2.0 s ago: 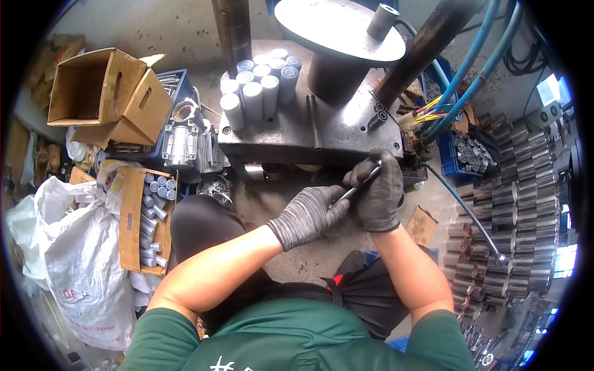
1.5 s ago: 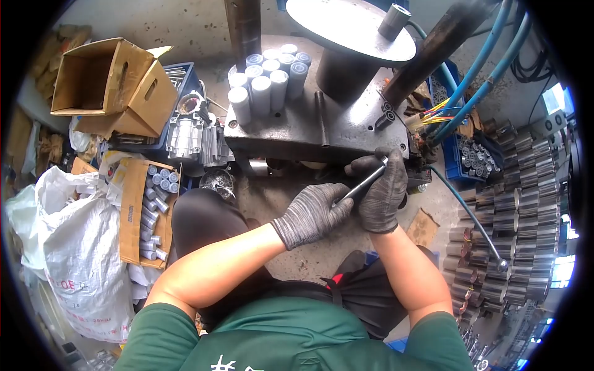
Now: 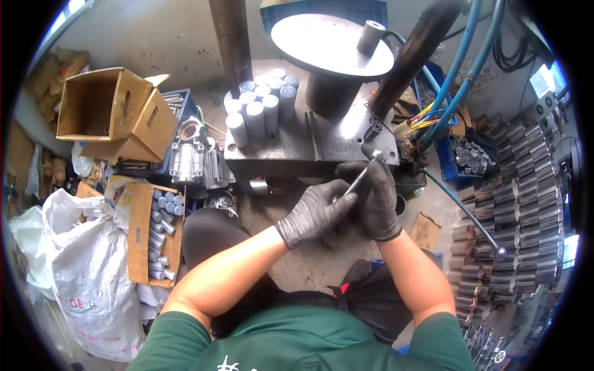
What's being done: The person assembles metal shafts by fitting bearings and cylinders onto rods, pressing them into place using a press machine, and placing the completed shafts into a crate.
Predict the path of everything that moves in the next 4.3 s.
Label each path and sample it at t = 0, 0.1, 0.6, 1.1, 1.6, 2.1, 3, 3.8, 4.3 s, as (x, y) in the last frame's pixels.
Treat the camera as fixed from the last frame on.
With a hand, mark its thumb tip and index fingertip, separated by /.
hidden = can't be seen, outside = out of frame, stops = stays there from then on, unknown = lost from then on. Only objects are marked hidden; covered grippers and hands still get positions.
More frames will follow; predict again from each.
steel shaft with cylindrical rotor: (348, 192) (349, 198) (353, 170) outside outside outside outside stops
small steel bearing: (378, 156) (376, 164) (399, 186) (412, 24) (396, 27) (379, 24) stops
blue press lever with ball knob: (463, 209) (463, 209) (463, 209) (450, 194) (448, 193) (449, 194) (441, 216) stops
left hand: (357, 196)/(351, 193) (354, 207)/(351, 190) (375, 207)/(353, 139) outside outside outside outside stops
right hand: (377, 164)/(360, 147) (370, 167)/(368, 150) (411, 178)/(387, 186) (476, 250)/(481, 223) (475, 244)/(478, 230) (481, 241)/(477, 232) (451, 280)/(452, 277) stops

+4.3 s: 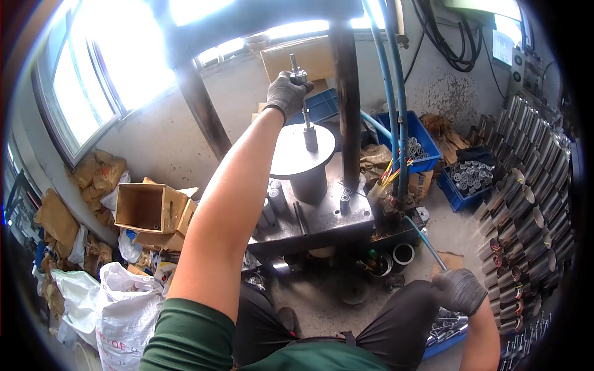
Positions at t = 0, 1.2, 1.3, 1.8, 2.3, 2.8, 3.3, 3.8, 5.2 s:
steel shaft with cylindrical rotor: (301, 88) (300, 86) (300, 86) (300, 86) (300, 87) (303, 94) (303, 96) (299, 96) (297, 242)
small steel bearing: (309, 127) (308, 126) (308, 127) (309, 126) (308, 126) (309, 125) (310, 126) (308, 123) (286, 225)
blue press lever with ball knob: (427, 244) (427, 243) (427, 243) (428, 244) (429, 243) (429, 225) (429, 186) (429, 186) (433, 229)
left hand: (310, 85)/(299, 81) (310, 86)/(298, 82) (310, 85)/(298, 82) (310, 85)/(299, 82) (311, 85)/(298, 83) (313, 98)/(299, 93) (307, 107)/(318, 99) (299, 105)/(302, 103) (304, 254)/(305, 237)
right hand: (434, 289)/(438, 288) (432, 291)/(440, 289) (431, 290)/(440, 289) (431, 292)/(439, 292) (435, 292)/(438, 286) (443, 227)/(446, 213) (429, 114)/(436, 116) (434, 123)/(436, 111) (345, 206)/(344, 198)

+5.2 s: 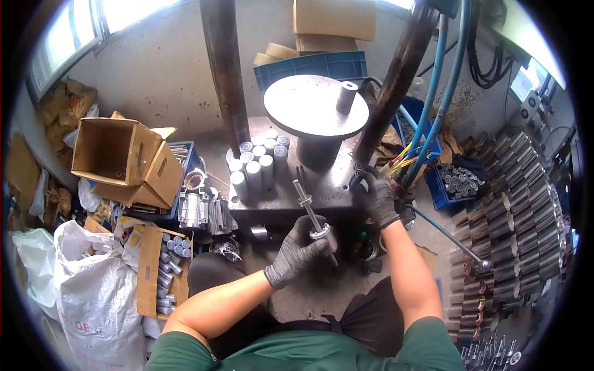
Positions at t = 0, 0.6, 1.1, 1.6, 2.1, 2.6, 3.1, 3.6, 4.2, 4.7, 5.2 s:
steel shaft with cylindrical rotor: (316, 225) (282, 202) (297, 208) (324, 255) (321, 242) (320, 237) (358, 82) (346, 57) (345, 57) (341, 52) (355, 54)
small steel bearing: (305, 200) (247, 188) (264, 191) (314, 228) (311, 214) (317, 215) (338, 46) (328, 26) (331, 30) (328, 22) (360, 26)
small steel bearing: (358, 173) (349, 200) (336, 225) (335, 285) (331, 270) (342, 219) (353, 150) (359, 79) (354, 81) (352, 81) hidden
long dark metal tube: (303, 179) (303, 179) (303, 179) (304, 188) (304, 185) (310, 174) (266, 11) (278, 1) outside outside (348, 4)
blue press lever with ball knob: (448, 234) (448, 234) (448, 234) (448, 234) (437, 226) (440, 228) (445, 230) (464, 223) (453, 188) (452, 190) (455, 205)
left hand: (329, 243)/(325, 219) (292, 205)/(281, 190) (310, 214)/(296, 196) (334, 257)/(331, 246) (331, 241)/(327, 230) (332, 248)/(327, 234) (376, 90)/(366, 73) (359, 59)/(349, 47) (353, 62)/(347, 49) (353, 58)/(347, 47) (365, 67)/(352, 52)
right hand: (360, 185)/(360, 175) (350, 207)/(350, 199) (335, 232)/(334, 218) (365, 236)/(363, 223) (452, 248)/(449, 236) (459, 262)/(459, 241) (466, 250)/(469, 239) (506, 208)/(511, 200) (489, 136)/(494, 122) (488, 138)/(487, 138) (490, 170)/(492, 160)

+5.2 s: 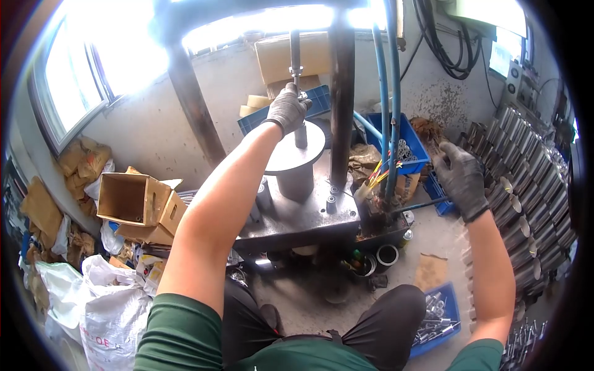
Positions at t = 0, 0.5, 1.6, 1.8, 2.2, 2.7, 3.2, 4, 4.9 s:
blue press lever with ball knob: (424, 204) (410, 227) (413, 243) (412, 241) (412, 242) (410, 236) (414, 208) (410, 237) (412, 241)
right hand: (438, 158)/(441, 148) (421, 251)/(422, 234) (423, 287)/(422, 279) (424, 281)/(422, 274) (425, 282)/(422, 275) (429, 265)/(427, 256) (445, 161)/(444, 152) (426, 270)/(424, 261) (424, 281)/(423, 276)

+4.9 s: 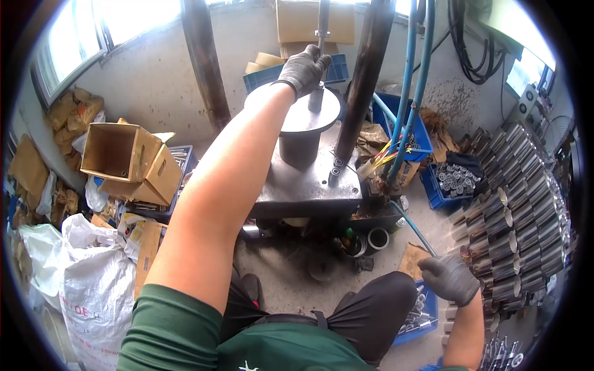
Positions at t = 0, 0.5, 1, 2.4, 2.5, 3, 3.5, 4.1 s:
steel shaft with cylindrical rotor: (319, 60) (320, 61) (320, 61) (313, 98) (312, 156) (288, 233) (299, 235) (310, 280)
small steel bearing: (322, 33) (322, 34) (322, 35) (294, 60) (300, 116) (284, 209) (292, 209) hidden
small steel bearing: hidden hidden hidden hidden hidden (291, 259) (303, 252) hidden
long dark metal tube: (324, 15) (323, 17) (324, 19) (243, 23) (256, 70) (285, 183) (288, 179) (290, 229)
blue press lever with ball knob: (417, 231) (415, 231) (414, 225) (461, 191) (461, 197) (408, 223) (417, 230) (462, 244)
left hand: (329, 58)/(318, 55) (329, 60)/(319, 57) (329, 58)/(318, 59) (292, 65)/(299, 55) (299, 123)/(307, 112) (282, 208)/(287, 206) (284, 194)/(298, 207) (312, 249)/(318, 242)
right hand: (424, 275)/(424, 269) (425, 274)/(422, 268) (433, 258)/(431, 249) (452, 131)/(457, 129) (454, 135)/(460, 136) (436, 230)/(442, 219) (454, 246)/(463, 234) (330, 259)/(304, 266)

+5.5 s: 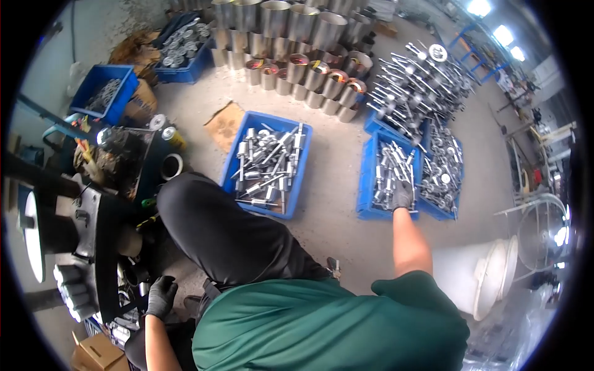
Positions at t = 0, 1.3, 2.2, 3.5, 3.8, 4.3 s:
steel shaft with cylindrical rotor: hidden hidden (102, 263) (105, 279) (110, 280) (109, 282)
left hand: (175, 286)/(173, 280) (166, 286)/(162, 280) (123, 267)/(100, 251) (106, 280)/(110, 272) (112, 281)/(113, 275) (115, 284)/(114, 277)
right hand: (397, 180)/(400, 181) (276, 181)/(276, 176) (91, 261)/(81, 259) (80, 255)/(83, 252) (92, 256)/(88, 251) (95, 261)/(91, 256)

